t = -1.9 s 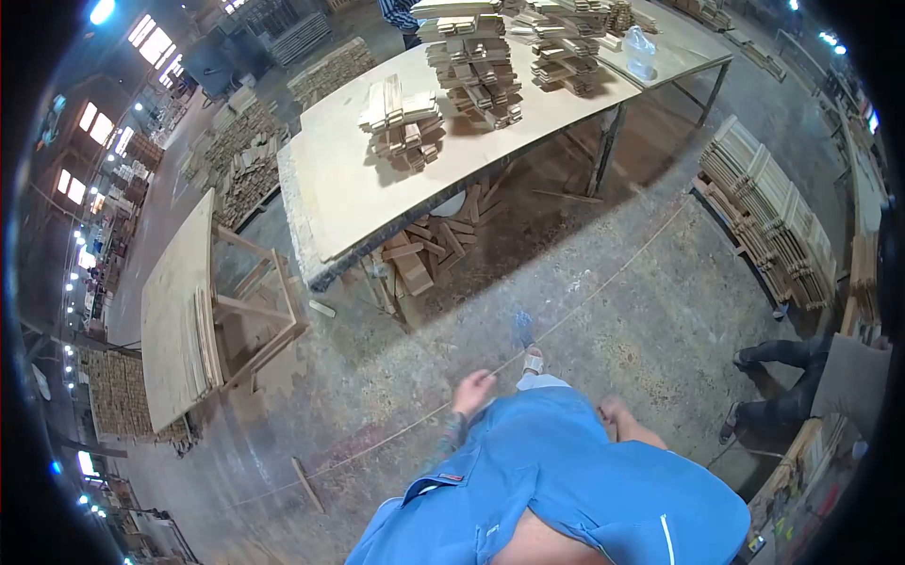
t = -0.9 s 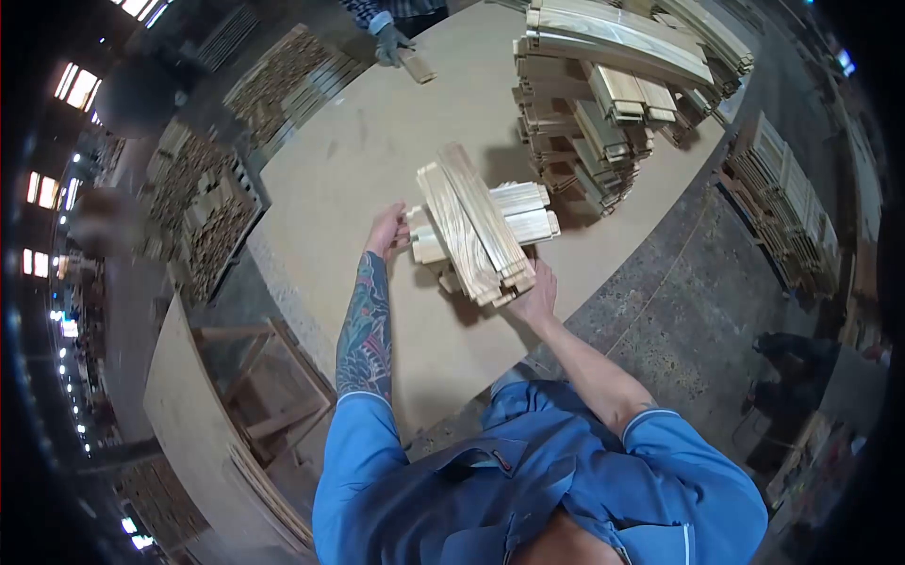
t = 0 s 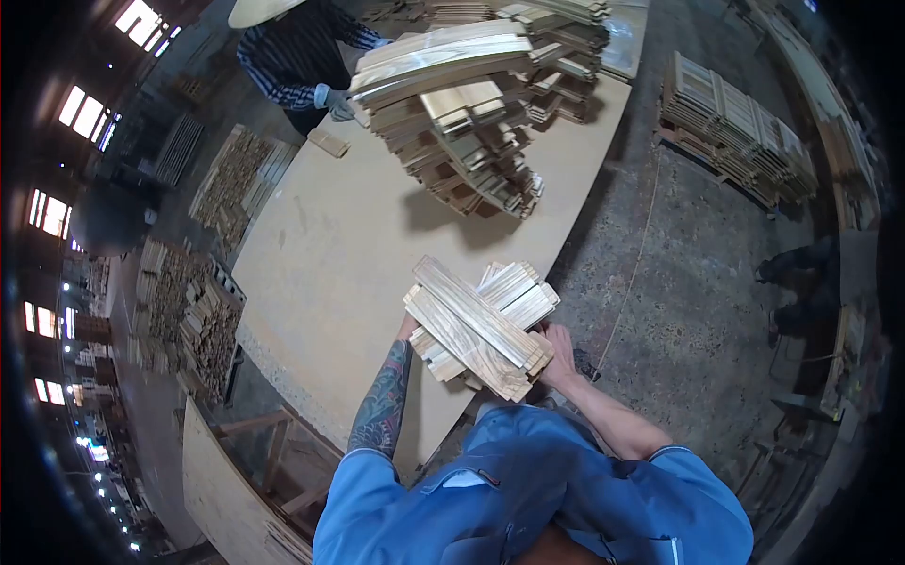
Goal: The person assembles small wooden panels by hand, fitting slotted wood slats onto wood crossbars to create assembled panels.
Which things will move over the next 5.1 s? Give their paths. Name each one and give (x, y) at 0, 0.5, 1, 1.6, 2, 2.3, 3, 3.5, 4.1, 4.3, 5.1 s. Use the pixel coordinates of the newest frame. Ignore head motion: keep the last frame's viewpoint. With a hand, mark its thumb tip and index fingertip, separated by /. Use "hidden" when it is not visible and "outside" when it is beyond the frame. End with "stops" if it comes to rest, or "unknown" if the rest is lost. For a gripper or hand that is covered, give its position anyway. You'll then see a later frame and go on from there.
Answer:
criss-cross stack of wooden slats: (481, 325) (477, 325) (488, 327) (673, 396) (774, 462) (792, 493) hidden (773, 556) hidden hidden hidden
left hand: (425, 290)/(434, 287) (440, 300)/(450, 298) (456, 306)/(464, 302) (640, 400)/(637, 390) (777, 443)/(772, 437) (804, 470)/(800, 466) unknown
right hand: (526, 353)/(533, 332) (542, 324)/(536, 322) (546, 337)/(543, 333) (719, 421)/(704, 420) (778, 495)/(766, 493) (783, 521)/(777, 520) unknown

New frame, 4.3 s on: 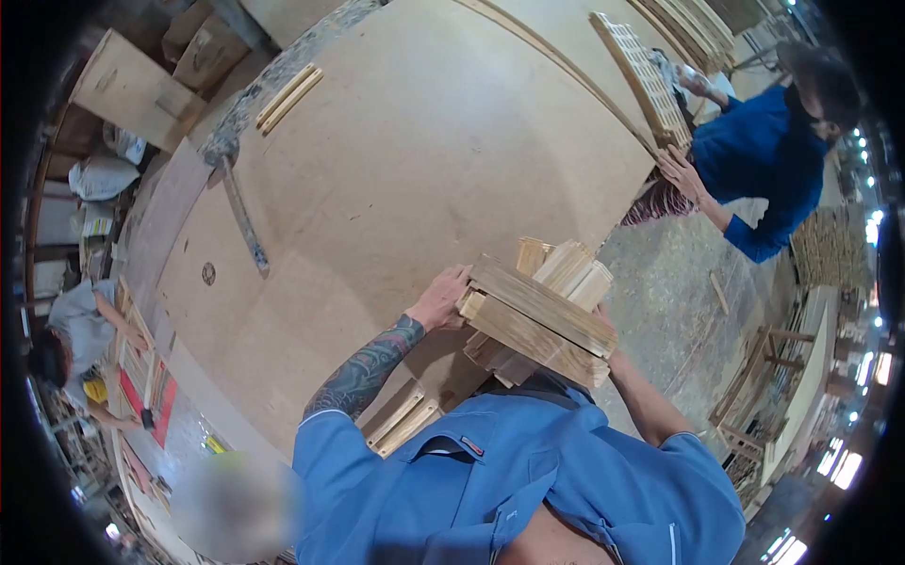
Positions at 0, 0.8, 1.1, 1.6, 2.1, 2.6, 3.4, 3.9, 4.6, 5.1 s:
criss-cross stack of wooden slats: (537, 316) (408, 178) (398, 170) (397, 179) stops
long slotted wooden rail: hidden hidden hidden hidden hidden hidden hidden hidden (639, 79) (592, 160)
long slotted wooden rail: hidden hidden hidden hidden hidden hidden hidden hidden (613, 77) (559, 157)
bundle of wooden slats: hidden hidden hidden (376, 140) (335, 338) (328, 337) (341, 341) (326, 329) stops
bundle of wooden slats: hidden hidden hidden (369, 177) (321, 369) (306, 352) (301, 382) (286, 377) stops
left hand: (467, 316)/(478, 281) (352, 221)/(355, 205) (342, 226)/(335, 198) (417, 194)/(410, 215) (346, 404)/(331, 391) (324, 385)/(302, 388) (291, 409)/(279, 408) (276, 411)/(269, 407) (441, 360)/(422, 352) (540, 241)/(516, 222)
right hand: (566, 327)/(572, 298) (457, 185)/(451, 171) (459, 200)/(448, 166) (422, 138)/(428, 154) (363, 358)/(361, 338) (324, 367)/(337, 338) (337, 350)/(356, 331) (347, 323)/(359, 290) (629, 128)/(648, 133) (546, 243)/(562, 236)

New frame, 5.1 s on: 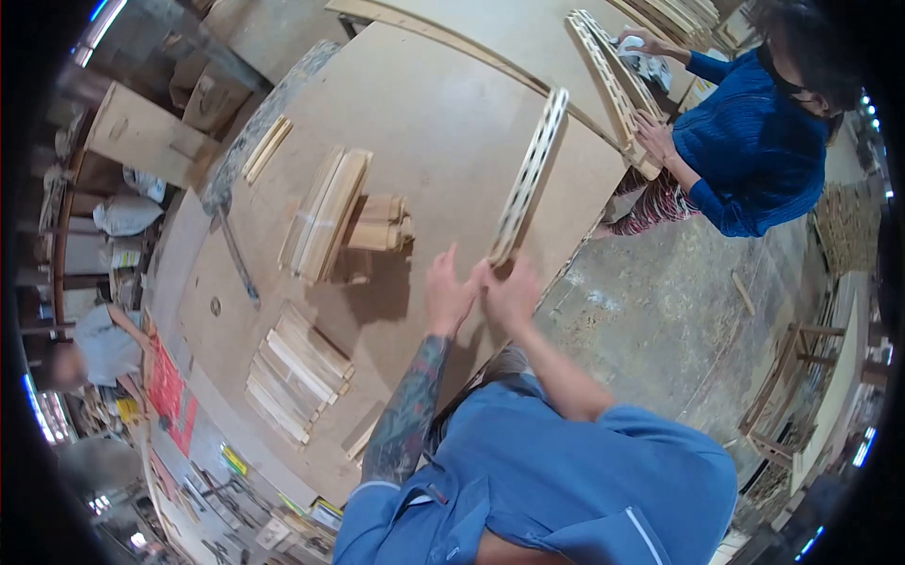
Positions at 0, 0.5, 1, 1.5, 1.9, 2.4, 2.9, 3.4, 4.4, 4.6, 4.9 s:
long slotted wooden rail: (533, 177) (318, 434) (222, 428) (362, 448) stops
long slotted wooden rail: (523, 174) (340, 403) (255, 387) (261, 403) stops
flat wooden slat: hidden hidden (286, 387) (286, 387) (286, 387) (286, 387) (301, 454) (310, 498) hidden hidden hidden
flat wooden slat: hidden hidden (266, 420) (266, 420) (266, 420) (266, 420) (266, 420) (266, 420) (267, 426) (266, 427) (296, 426)
left hand: (478, 270)/(455, 252) (340, 480)/(326, 472) (250, 450)/(243, 452) (357, 468)/(350, 460) (294, 430)/(277, 422) (267, 366)/(259, 354) (264, 454)/(263, 445) (290, 519)/(287, 512) (254, 524)/(256, 510) (263, 519)/(264, 506) (267, 519)/(268, 509)
right hand: (489, 271)/(508, 261) (441, 421)/(442, 410) (352, 472)/(346, 456) (394, 438)/(374, 428) (356, 413)/(339, 399) (342, 393)/(315, 375) (324, 466)/(323, 449) (332, 493)/(326, 486) (317, 444)/(311, 434) (304, 436)/(288, 429) (327, 431)/(317, 417)

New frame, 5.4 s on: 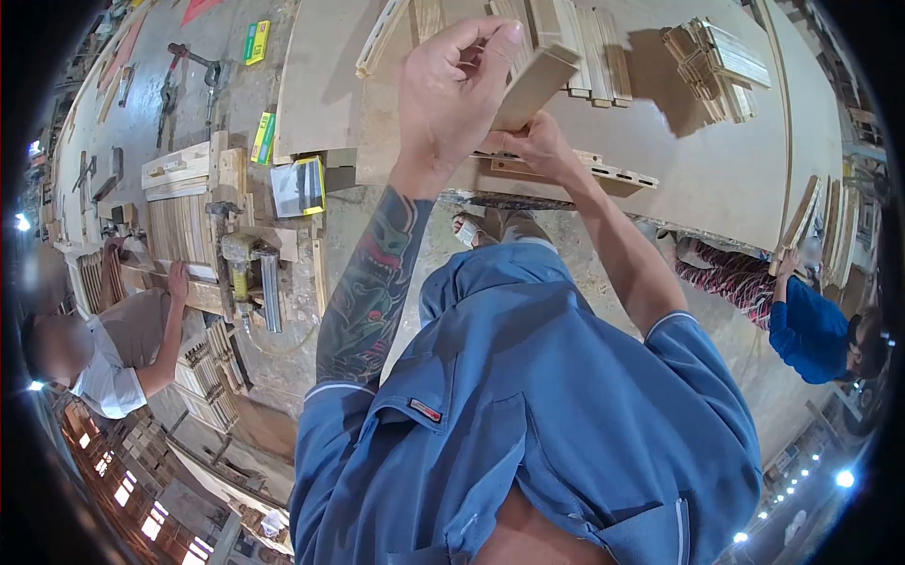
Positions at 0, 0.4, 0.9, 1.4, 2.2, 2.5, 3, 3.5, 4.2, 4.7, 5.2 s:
flat wooden slat: (533, 89) hidden hidden hidden hidden (524, 138) stops
flat wooden slat: (426, 20) (426, 20) (426, 20) (460, 53) (535, 142) hidden hidden hidden hidden hidden hidden
flat wooden slat: (505, 16) (505, 16) (505, 16) (505, 16) (505, 16) (505, 16) (489, 34) (628, 126) (572, 154) stops
flat wooden slat: (547, 24) (547, 24) (547, 24) (547, 24) (547, 24) (547, 24) (547, 24) (547, 24) (547, 24) (508, 58) (616, 124)
left hand: (515, 32)/(513, 32) (577, 65)/(547, 58) (584, 66)/(553, 82) (551, 102)/(530, 92) (584, 79)/(574, 63) (646, 137)/(610, 109) (532, 12)/(511, 16) (630, 140)/(532, 79) (614, 106)/(537, 77) (593, 112)/(535, 72) (600, 112)/(524, 78)
right hand: (491, 136)/(484, 122) (490, 160)/(482, 144) (483, 88)/(480, 72) (512, 86)/(517, 81) (521, 162)/(520, 152) (521, 159)/(512, 140) (507, 76)/(500, 47) (568, 150)/(564, 136) (562, 148)/(558, 134) (539, 97)/(537, 76) (582, 159)/(578, 139)

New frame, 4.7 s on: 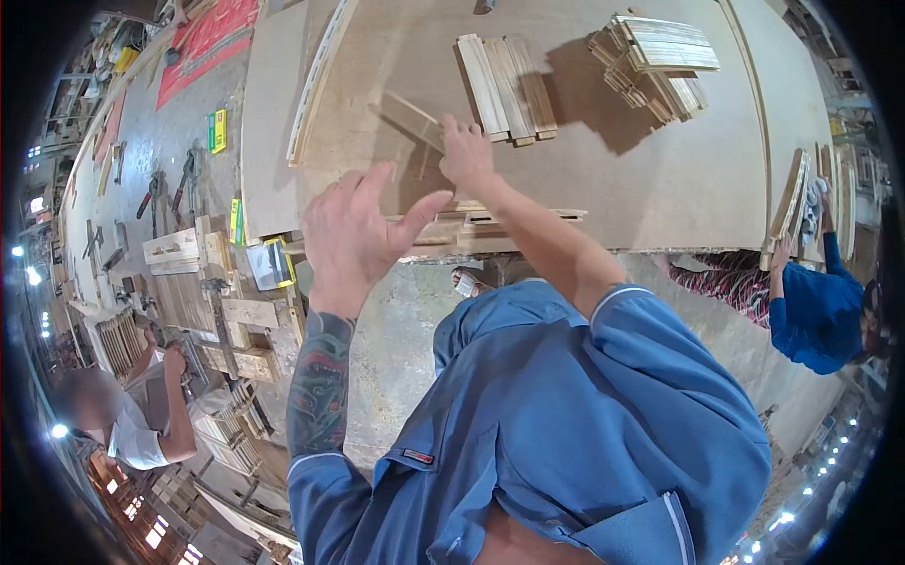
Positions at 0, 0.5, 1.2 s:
flat wooden slat: (452, 225) (433, 233) hidden
flat wooden slat: (416, 121) (520, 171) hidden
left hand: (436, 197)/(384, 167) (440, 197)/(381, 174) (583, 209)/(543, 173)
right hand: (451, 154)/(447, 132) (488, 217)/(484, 195) (505, 198)/(502, 172)

